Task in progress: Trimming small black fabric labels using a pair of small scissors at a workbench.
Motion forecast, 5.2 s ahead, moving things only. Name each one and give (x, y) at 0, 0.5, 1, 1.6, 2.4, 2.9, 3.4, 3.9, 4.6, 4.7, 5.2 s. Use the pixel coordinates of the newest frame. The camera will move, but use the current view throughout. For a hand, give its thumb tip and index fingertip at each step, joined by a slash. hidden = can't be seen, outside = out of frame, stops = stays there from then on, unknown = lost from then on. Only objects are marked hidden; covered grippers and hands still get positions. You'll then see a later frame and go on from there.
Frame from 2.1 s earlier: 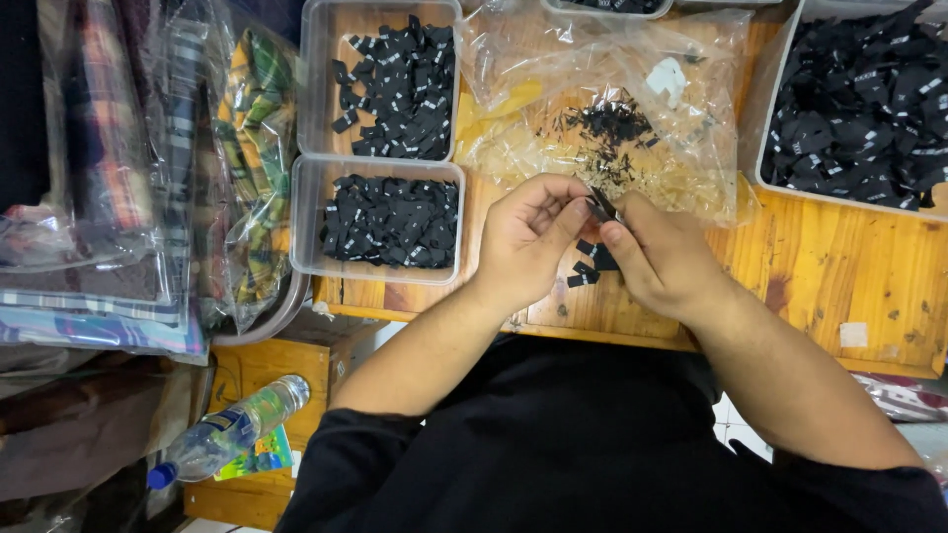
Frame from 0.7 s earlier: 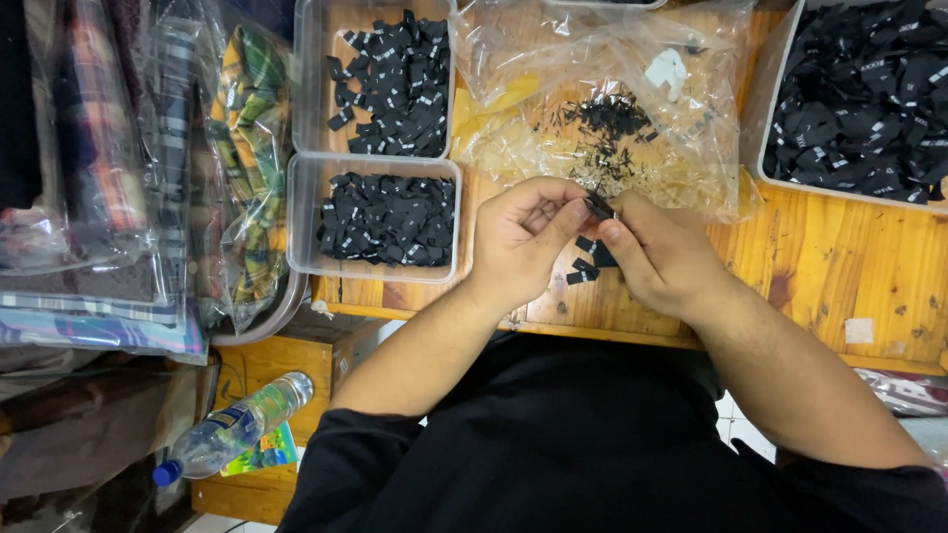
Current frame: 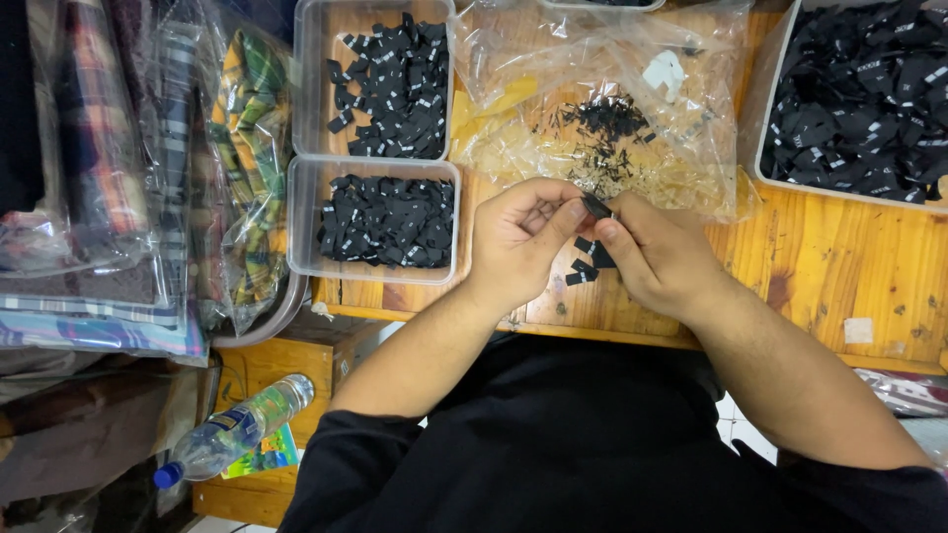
small dark thread scissors: (604, 212) (603, 213) (602, 210) (609, 202) (646, 197) (636, 206) (633, 217) (641, 204) (603, 204) (601, 204) (592, 215)
small black fabric label: (587, 201) (586, 202) (586, 200) (595, 195) (581, 186) (592, 187) (592, 197) (574, 193) (576, 195) (576, 197) (561, 204)
left hand: (586, 205)/(590, 197) (587, 210)/(592, 199) (586, 206)/(590, 201) (590, 202)/(596, 194) (554, 194)/(581, 176) (570, 199)/(592, 172) (575, 199)/(597, 172) (581, 205)/(576, 173) (570, 196)/(563, 172) (574, 201)/(564, 176) (567, 204)/(556, 177)
right hand: (608, 219)/(608, 236) (605, 223)/(607, 233) (607, 221)/(609, 235) (613, 205)/(609, 232) (618, 204)/(618, 198) (601, 213)/(607, 192) (597, 210)/(603, 191) (612, 206)/(611, 192) (606, 210)/(598, 221) (607, 213)/(599, 223) (600, 221)/(599, 236)

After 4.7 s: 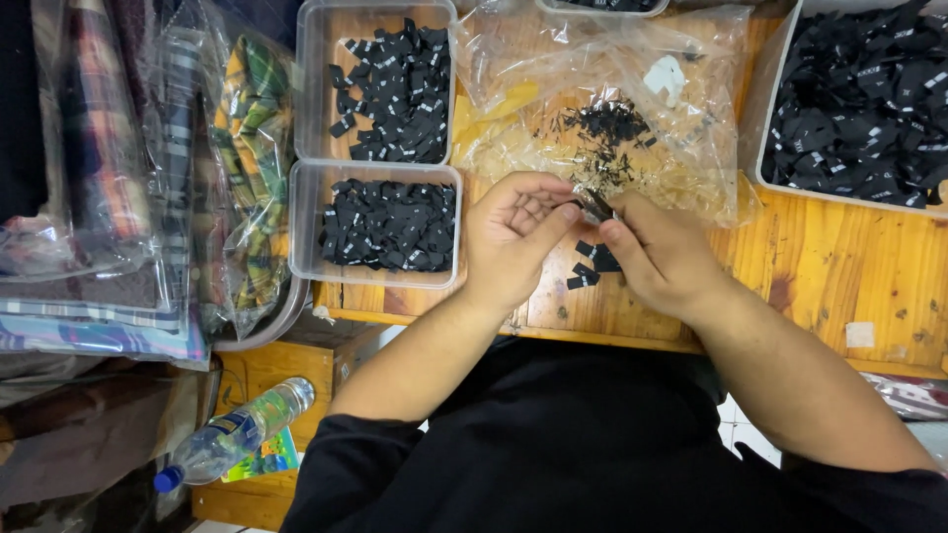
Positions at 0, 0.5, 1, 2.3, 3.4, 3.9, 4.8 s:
small dark thread scissors: (603, 209) (594, 219) (594, 219) (592, 214) (593, 215) (628, 188) (655, 202)
small black fabric label: (578, 201) (563, 209) (563, 209) (556, 198) (559, 198) (569, 192) (581, 206)
left hand: (576, 206)/(567, 181) (569, 208)/(558, 182) (569, 210)/(558, 185) (561, 204)/(548, 178) (562, 205)/(544, 178) (560, 196)/(564, 180) (582, 213)/(581, 184)
right hand: (609, 217)/(601, 227) (603, 225)/(601, 240) (600, 223)/(599, 236) (595, 223)/(593, 230) (595, 226)/(598, 230) (632, 201)/(625, 210) (626, 200)/(629, 181)

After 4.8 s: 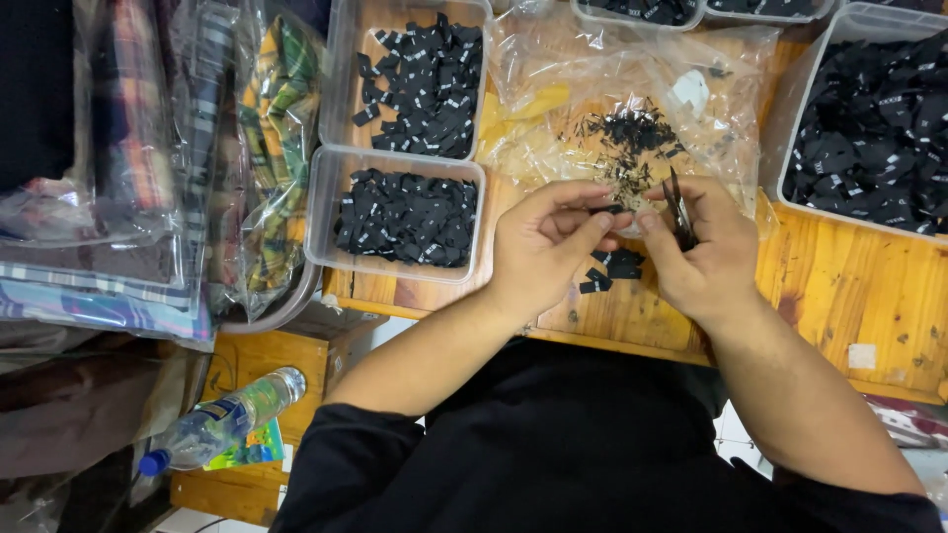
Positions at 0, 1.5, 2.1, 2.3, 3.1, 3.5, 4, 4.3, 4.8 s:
small dark thread scissors: (680, 212) (681, 214) (682, 217) (694, 212) (685, 216) (689, 212) (676, 221) (641, 210) (623, 215)
small black fabric label: (588, 287) hidden (613, 268) (638, 212) (631, 231) (636, 218) (615, 199) stops
left hand: (608, 218)/(610, 188) (597, 292)/(599, 283) (621, 272)/(623, 272) (637, 233)/(643, 224) (631, 238)/(629, 228) (641, 226)/(645, 199) (609, 207)/(613, 196) (601, 200)/(607, 187) (603, 207)/(609, 198)
right hand: (650, 208)/(655, 190) (657, 211)/(669, 187) (657, 215)/(670, 191) (671, 207)/(674, 189) (646, 221)/(643, 215) (646, 212)/(643, 208) (639, 211)/(632, 213) (656, 215)/(626, 238) (635, 224)/(630, 243)

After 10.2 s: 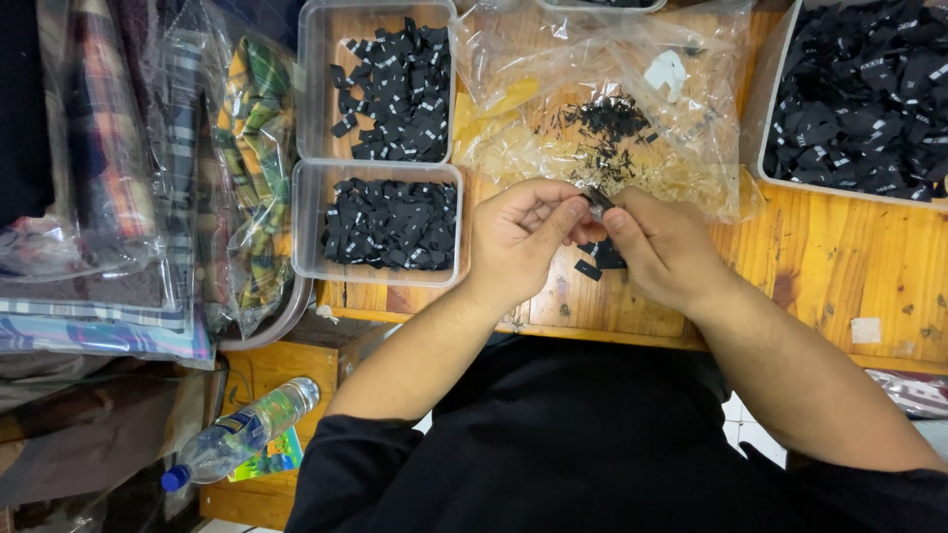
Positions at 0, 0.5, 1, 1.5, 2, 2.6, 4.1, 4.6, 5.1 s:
small dark thread scissors: (603, 201) (634, 188) (642, 203) (647, 199) (650, 201) (647, 204) (598, 205) stops
small black fabric label: (585, 194) (573, 181) (571, 188) (592, 204) (602, 211) (600, 211) (578, 195) stops
left hand: (576, 203)/(582, 193) (545, 188)/(576, 168) (571, 193)/(567, 179) (584, 208)/(580, 192) (596, 216)/(592, 197) (596, 215)/(598, 197) (574, 199)/(580, 194) (576, 205)/(582, 197) (577, 206)/(583, 199)
right hand: (615, 211)/(615, 238) (634, 195)/(618, 208) (611, 210)/(619, 207) (611, 208)/(612, 192) (613, 211)/(614, 204) (611, 213)/(614, 206) (609, 218)/(605, 227) (606, 223)/(609, 235) (608, 221)/(607, 238)

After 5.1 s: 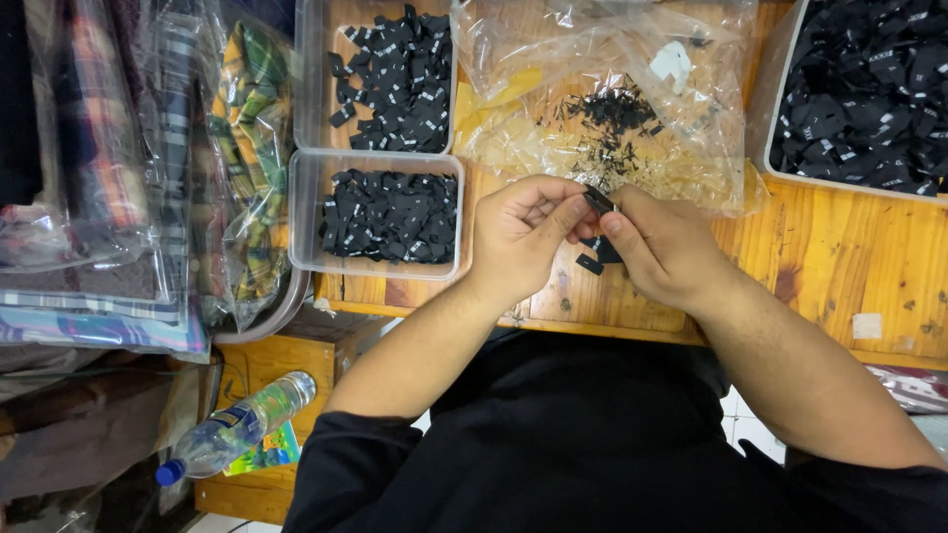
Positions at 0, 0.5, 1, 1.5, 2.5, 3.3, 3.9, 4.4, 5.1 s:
small dark thread scissors: (601, 203) (601, 203) (601, 204) (601, 206) (631, 178) (645, 177) (646, 178) (651, 182) (670, 185)
small black fabric label: (585, 194) (586, 195) (583, 196) (584, 199) (583, 183) (526, 199) hidden hidden hidden
small black fabric label: (590, 264) (590, 264) (590, 264) (590, 264) (590, 264) (590, 264) (590, 264) (589, 262) (612, 182)
left hand: (582, 200)/(588, 192) (582, 199)/(588, 194) (578, 201)/(585, 195) (583, 204)/(590, 198) (567, 183)/(587, 174) (529, 203)/(534, 193) (442, 161)/(430, 135) (598, 271)/(579, 253) (626, 192)/(623, 160)
right hand: (612, 215)/(611, 232) (611, 214)/(613, 233) (608, 217)/(609, 227) (609, 218)/(610, 228) (646, 186)/(628, 216) (660, 182)/(634, 215) (655, 188)/(631, 214) (659, 188)/(634, 215) (629, 194)/(628, 177)

